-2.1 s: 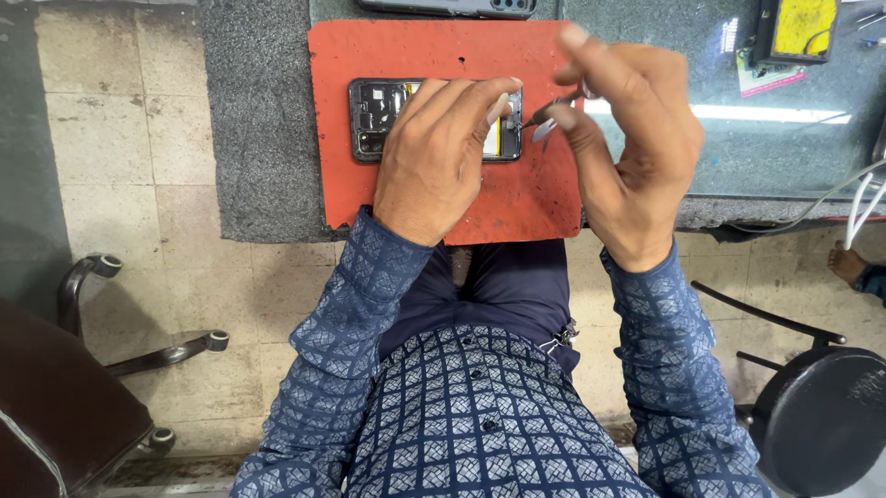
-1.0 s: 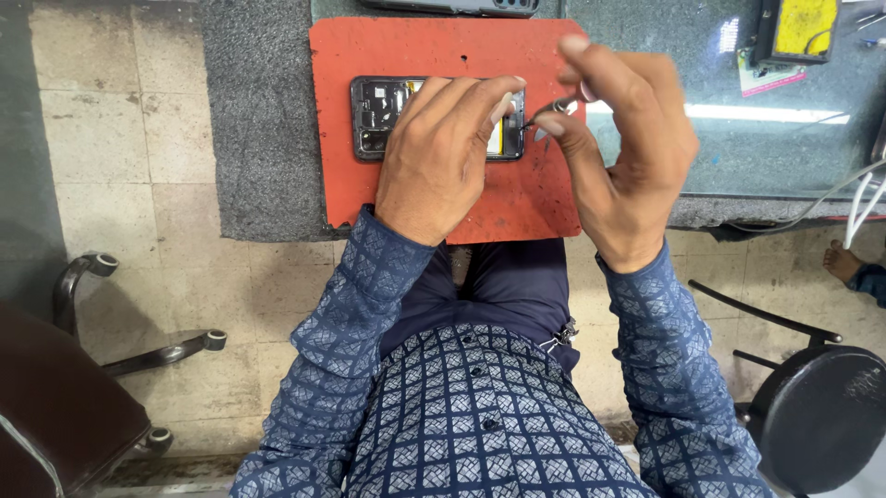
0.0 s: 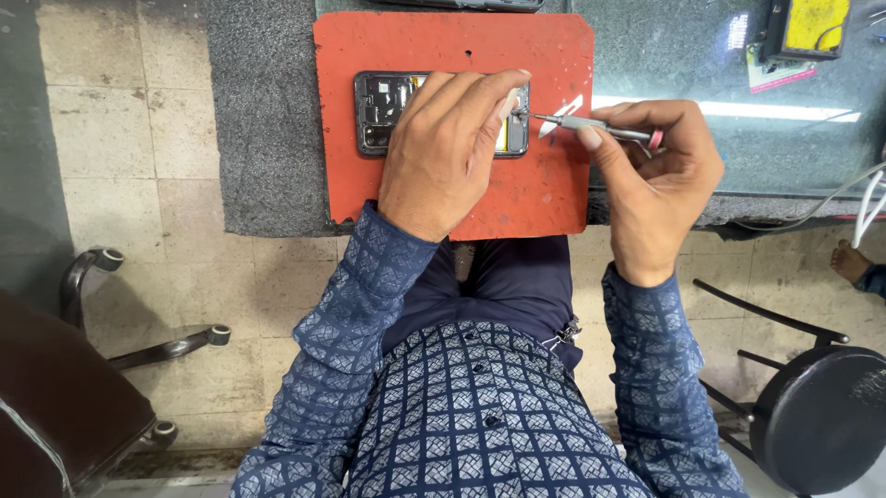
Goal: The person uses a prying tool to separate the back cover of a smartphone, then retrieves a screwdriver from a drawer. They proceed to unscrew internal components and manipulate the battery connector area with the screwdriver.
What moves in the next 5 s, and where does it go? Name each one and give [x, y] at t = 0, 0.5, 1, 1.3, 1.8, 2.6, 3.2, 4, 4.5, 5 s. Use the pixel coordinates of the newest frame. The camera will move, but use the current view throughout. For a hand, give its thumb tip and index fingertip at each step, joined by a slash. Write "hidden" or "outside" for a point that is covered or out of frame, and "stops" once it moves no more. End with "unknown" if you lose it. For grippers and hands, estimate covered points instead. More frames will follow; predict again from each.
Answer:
small silver precision screwdriver with pink cap: [595, 127] [590, 137] [581, 144] [582, 142] [582, 138] [574, 111] [561, 113] [565, 126] [569, 103] [571, 101]
right hand: [587, 128]/[618, 122] [591, 147]/[586, 125] [582, 151]/[574, 131] [582, 150]/[575, 137] [589, 144]/[585, 138] [622, 135]/[562, 110] [611, 137]/[553, 108] [586, 135]/[571, 101] [580, 132]/[543, 88] [580, 127]/[552, 88]

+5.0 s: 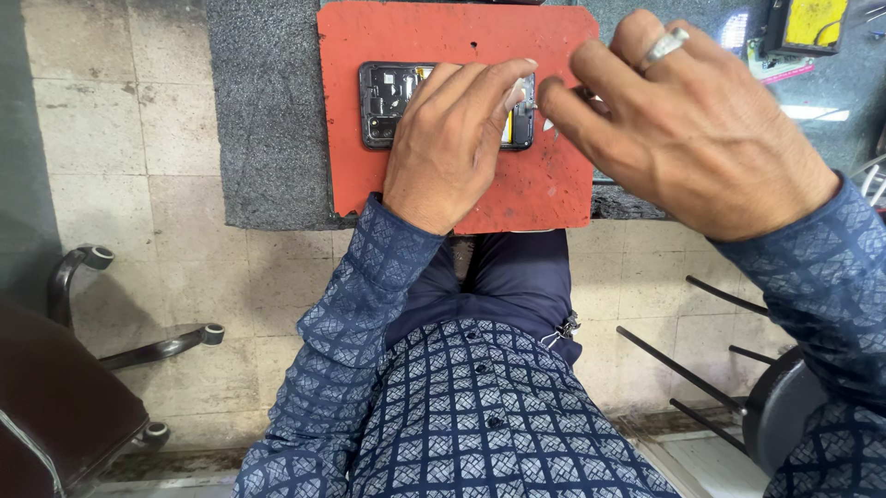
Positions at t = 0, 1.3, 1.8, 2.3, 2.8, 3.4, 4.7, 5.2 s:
small silver precision screwdriver with pink cap: [586, 95] hidden [562, 124] [567, 124] [578, 122] [568, 131] [597, 129] [598, 72]
left hand: [512, 99]/[527, 61] [509, 100]/[524, 61] [499, 106]/[523, 61] [501, 104]/[524, 59] [502, 101]/[523, 60] [508, 95]/[524, 62] [529, 101]/[523, 84] [504, 86]/[509, 54]
right hand: [593, 123]/[566, 83] [596, 153]/[577, 119] [595, 155]/[545, 111] [596, 154]/[543, 110] [596, 155]/[550, 105] [600, 164]/[559, 118] [600, 134]/[599, 122] [595, 77]/[593, 66]

